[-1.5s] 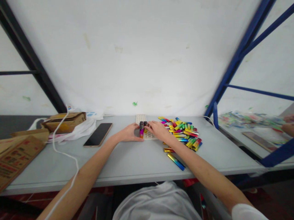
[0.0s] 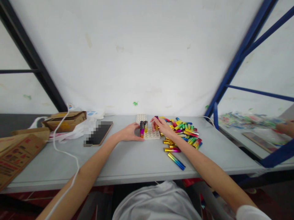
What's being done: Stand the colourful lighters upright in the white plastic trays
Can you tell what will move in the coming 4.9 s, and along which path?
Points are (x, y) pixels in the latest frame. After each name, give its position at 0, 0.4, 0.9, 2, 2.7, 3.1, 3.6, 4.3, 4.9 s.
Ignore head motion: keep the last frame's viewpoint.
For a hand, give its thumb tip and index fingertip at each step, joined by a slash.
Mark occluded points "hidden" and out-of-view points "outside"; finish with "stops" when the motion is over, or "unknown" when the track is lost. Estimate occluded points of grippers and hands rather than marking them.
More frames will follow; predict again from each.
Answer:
magenta-gold lighter: (156, 122) (156, 125) (155, 125) (150, 129) (146, 128) stops
red-gold lighter: hidden hidden hidden hidden (167, 124) (164, 125) (164, 119) (157, 122) (156, 124)
right hand: (154, 118)/(152, 123) (156, 115)/(157, 127) (154, 117)/(152, 128) (146, 128)/(148, 128) (166, 123)/(165, 121) (164, 124)/(164, 123) (163, 119)/(163, 115) (152, 118)/(155, 125) (151, 121)/(155, 128)

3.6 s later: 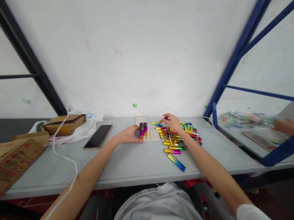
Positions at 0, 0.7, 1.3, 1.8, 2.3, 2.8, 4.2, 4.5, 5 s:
red-gold lighter: (164, 120) (156, 124) (156, 126) (150, 131) (147, 132) stops
blue-gold lighter: (177, 163) (177, 163) (177, 163) (177, 163) (177, 163) (175, 160) (159, 125) (160, 125) (153, 131)
right hand: (163, 120)/(162, 117) (151, 120)/(154, 127) (151, 122)/(155, 130) (147, 128)/(150, 131) (145, 133)/(149, 134) (173, 161)/(172, 156) (154, 121)/(157, 128) (156, 124)/(159, 129) (150, 128)/(154, 133)

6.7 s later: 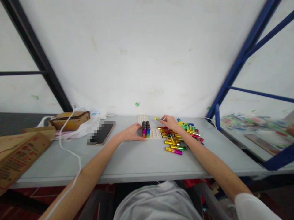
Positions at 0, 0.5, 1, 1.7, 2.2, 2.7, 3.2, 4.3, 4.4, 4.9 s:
blue-gold lighter: (159, 119) (162, 122) (163, 125) (155, 127) (151, 127) stops
red-gold lighter: hidden hidden hidden hidden hidden (161, 127) (162, 117) (161, 124) (161, 125) (159, 123)
right hand: (159, 120)/(161, 120) (161, 117)/(159, 120) (159, 123)/(162, 128) (153, 124)/(155, 129) (149, 130)/(150, 129) (159, 127)/(159, 127) (162, 117)/(160, 117) (155, 122)/(160, 130) (156, 124)/(160, 131) (155, 122)/(156, 127)

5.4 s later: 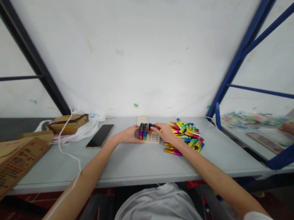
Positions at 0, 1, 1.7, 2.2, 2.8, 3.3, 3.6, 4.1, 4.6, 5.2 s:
silver-gold lighter: hidden (162, 123) (164, 120) (162, 123) (162, 125) (156, 127) (152, 132) stops
right hand: (151, 128)/(154, 132) (159, 123)/(160, 126) (165, 121)/(163, 121) (160, 118)/(160, 124) (158, 124)/(162, 130) (153, 125)/(156, 130) (151, 128)/(156, 133) (148, 133)/(152, 133) (166, 134)/(166, 132) (165, 133)/(165, 132)

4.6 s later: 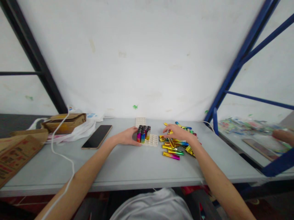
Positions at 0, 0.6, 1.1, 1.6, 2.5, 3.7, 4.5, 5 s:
magenta-gold lighter: hidden (164, 133) (162, 125) (164, 123) (155, 130) (150, 134) stops
silver-gold lighter: hidden hidden hidden hidden hidden (171, 133) (163, 125) (162, 128)
right hand: (164, 137)/(164, 135) (163, 136)/(163, 134) (161, 122)/(161, 127) (162, 119)/(160, 124) (153, 130)/(155, 133) (166, 137)/(170, 137) (160, 127)/(158, 126) (157, 126)/(164, 133)

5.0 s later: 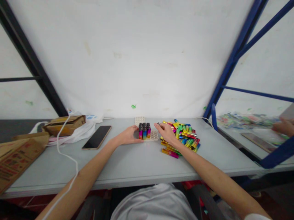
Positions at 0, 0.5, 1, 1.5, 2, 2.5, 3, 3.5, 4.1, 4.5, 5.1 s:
silver-gold lighter: (160, 126) (157, 127) (150, 135) stops
silver-gold lighter: hidden hidden hidden hidden (176, 123) (173, 119) (160, 122) (160, 125) (162, 125) (156, 127) (152, 128)
right hand: (155, 124)/(162, 131) (153, 126)/(157, 131) (150, 132)/(154, 136) (149, 132)/(155, 137) (173, 124)/(175, 125) (170, 119)/(170, 118) (158, 122)/(157, 123) (158, 120)/(156, 125) (158, 124)/(162, 130) (154, 124)/(155, 129) (152, 128)/(153, 130)

